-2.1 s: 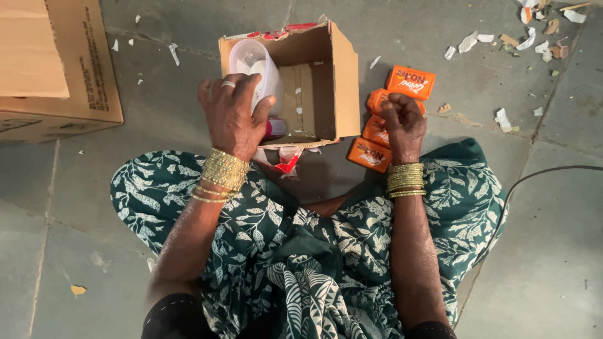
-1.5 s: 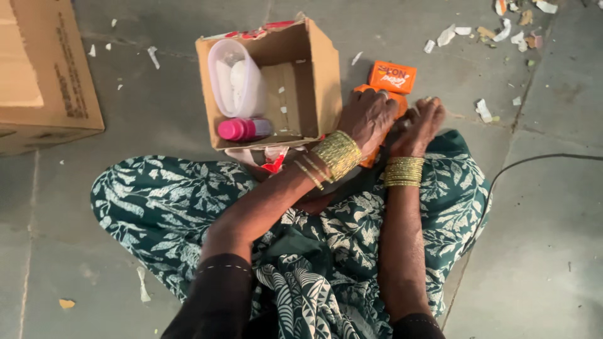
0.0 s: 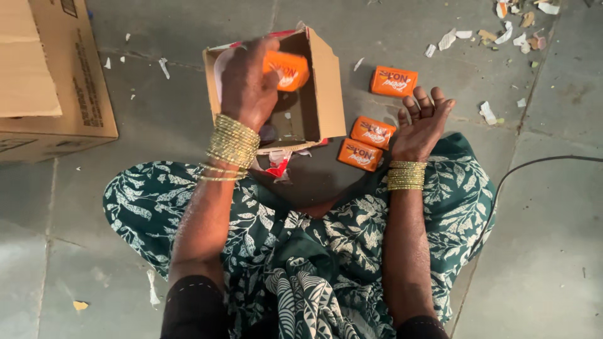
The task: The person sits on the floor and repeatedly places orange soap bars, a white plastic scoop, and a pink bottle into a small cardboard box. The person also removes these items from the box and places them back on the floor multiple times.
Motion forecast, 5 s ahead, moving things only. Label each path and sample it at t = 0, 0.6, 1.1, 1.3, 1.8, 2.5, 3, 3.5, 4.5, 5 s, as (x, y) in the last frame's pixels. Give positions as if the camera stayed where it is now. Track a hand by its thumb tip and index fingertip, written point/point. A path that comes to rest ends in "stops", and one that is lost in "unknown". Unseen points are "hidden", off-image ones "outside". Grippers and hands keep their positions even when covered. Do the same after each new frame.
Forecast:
orange soap bar: (284, 72) (293, 81) (298, 86) (297, 85) (298, 80) stops
orange soap bar: (373, 133) (373, 133) (373, 133) (367, 133) (366, 132) (367, 124) (283, 93) (300, 110) (305, 102) (305, 102)
left hand: (277, 70)/(278, 43) (293, 80)/(288, 71) (293, 86)/(286, 75) (291, 86)/(284, 73) (290, 69)/(286, 55) (373, 127)/(372, 98) (284, 91)/(277, 77) (302, 106)/(294, 91) (289, 84)/(291, 74) (421, 69)/(429, 58)
right hand: (454, 104)/(435, 89) (432, 100)/(420, 90) (379, 115)/(391, 105) (364, 135)/(379, 114) (362, 140)/(377, 122) (377, 126)/(384, 109) (412, 100)/(400, 88) (410, 101)/(402, 90) (440, 103)/(446, 97) (452, 108)/(451, 102)

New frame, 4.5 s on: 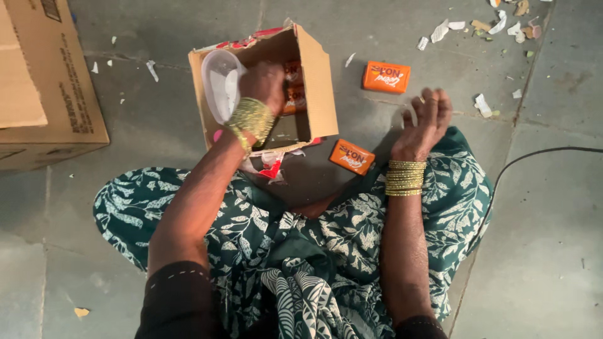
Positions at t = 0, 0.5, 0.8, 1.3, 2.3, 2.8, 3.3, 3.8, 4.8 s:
orange soap bar: (386, 77) (382, 77) (380, 77) (417, 60) (301, 123) (292, 119) stops
orange soap bar: (351, 157) (351, 157) (351, 157) (351, 157) (347, 150) (375, 116) (354, 127) (281, 101) (293, 128)
left hand: (279, 84)/(281, 73) (411, 65)/(419, 53) (404, 81)/(409, 71) (405, 63)/(410, 43) (307, 110)/(306, 107) (309, 94)/(301, 85) (356, 137)/(350, 109) (277, 98)/(271, 78) (260, 85)/(258, 73)
right hand: (432, 99)/(437, 92) (444, 104)/(443, 98) (444, 102)/(443, 95) (404, 100)/(410, 97) (344, 154)/(347, 136) (360, 127)/(385, 105) (349, 147)/(378, 117) (370, 122)/(393, 100) (377, 109)/(388, 97)

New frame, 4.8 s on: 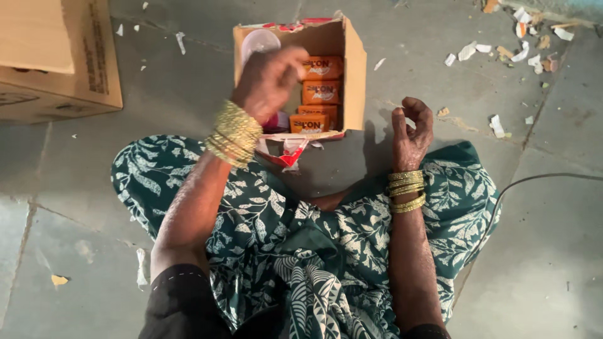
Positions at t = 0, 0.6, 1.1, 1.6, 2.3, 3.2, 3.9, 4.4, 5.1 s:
translucent white plastic scoop: (259, 52) (259, 52) (259, 52) (259, 52) (275, 66) (293, 63) (505, 45) (510, 59) (535, 47)
left hand: (300, 69)/(299, 58) (252, 49)/(240, 37) (251, 44)/(247, 32) (246, 46)/(247, 30) (246, 48)/(243, 33) (248, 46)/(244, 31) (258, 56)/(251, 28) stops
right hand: (396, 112)/(407, 104) (393, 116)/(403, 108) (399, 117)/(408, 108) (316, 66)/(325, 51) (288, 63)/(299, 55) (320, 65)/(315, 46) (509, 69)/(528, 37) (514, 71)/(555, 62) (552, 55)/(597, 64)

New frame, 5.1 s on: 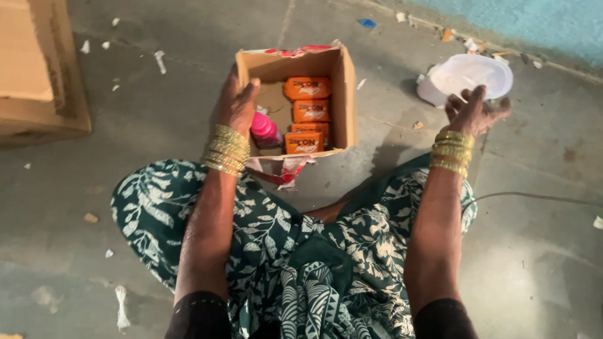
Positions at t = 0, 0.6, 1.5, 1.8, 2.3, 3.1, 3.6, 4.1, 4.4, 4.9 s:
pink bottle: (266, 131) (259, 127) (460, 110) (449, 114) (448, 111) (442, 110) stops
orange soap bar: (304, 142) (304, 142) (304, 142) (304, 142) (304, 142) (300, 151) (298, 152) (300, 118) (403, 92) (383, 139)
right hand: (480, 86)/(506, 93) (253, 132)/(252, 110) (467, 105)/(485, 96) (455, 112)/(471, 102) (457, 113)/(472, 94) (295, 148)/(292, 133) (307, 159)/(297, 136) (304, 123)/(306, 101) (403, 102)/(412, 85) (385, 139)/(390, 126)

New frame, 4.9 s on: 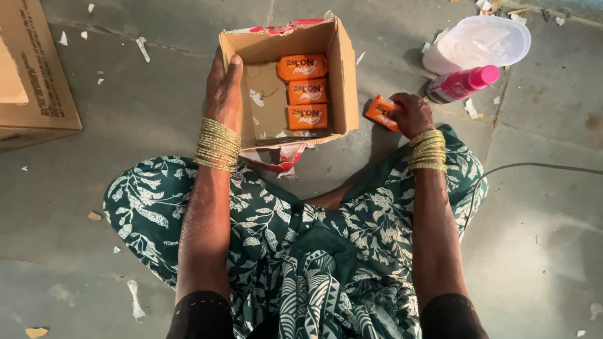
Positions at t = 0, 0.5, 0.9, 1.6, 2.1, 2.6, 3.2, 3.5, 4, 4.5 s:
orange soap bar: (307, 117) (307, 117) (307, 117) (307, 117) (289, 133) (285, 127) (385, 92) (375, 108) (376, 113) (376, 113)
orange soap bar: (302, 67) (302, 67) (302, 67) (302, 67) (302, 67) (302, 67) (302, 67) (302, 67) (302, 67) (297, 79)
orange soap bar: (386, 113) (381, 83) (376, 87) stops
left hand: (236, 56)/(232, 36) (238, 57)/(233, 37) (239, 60)/(231, 40) (239, 65)/(232, 45) (237, 62)/(228, 43) (239, 62)/(230, 42) (240, 61)/(233, 40) (241, 58)/(236, 39) (241, 62)/(239, 43) (241, 67)/(231, 48)
right hand: (389, 113)/(395, 98) (391, 80)/(388, 69) (377, 29)/(378, 19) (303, 124)/(294, 109) (291, 140)/(285, 126) (287, 124)/(279, 108) (388, 94)/(384, 77) (375, 108)/(365, 99) (384, 86)/(384, 72) (302, 82)/(301, 73)

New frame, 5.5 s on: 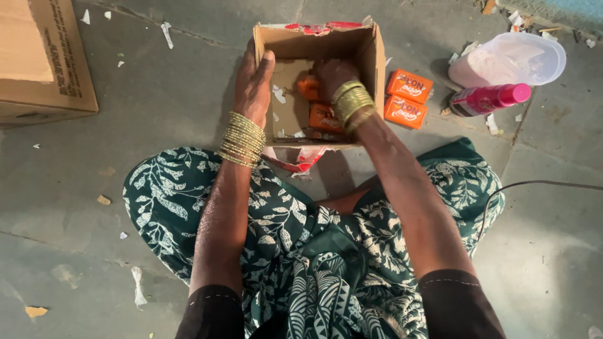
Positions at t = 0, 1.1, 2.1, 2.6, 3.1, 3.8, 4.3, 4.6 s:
orange soap bar: (318, 89) (402, 128) stops
orange soap bar: (326, 118) (326, 118) (322, 123) (316, 116) (407, 97) (385, 155) (384, 149) (388, 150)
right hand: (319, 84)/(318, 66) (399, 133)/(400, 115) (317, 130)/(316, 110) (314, 113)/(312, 100) (410, 109)/(419, 79) (387, 150)/(390, 142) (383, 154)/(384, 144) (405, 133)/(408, 128)

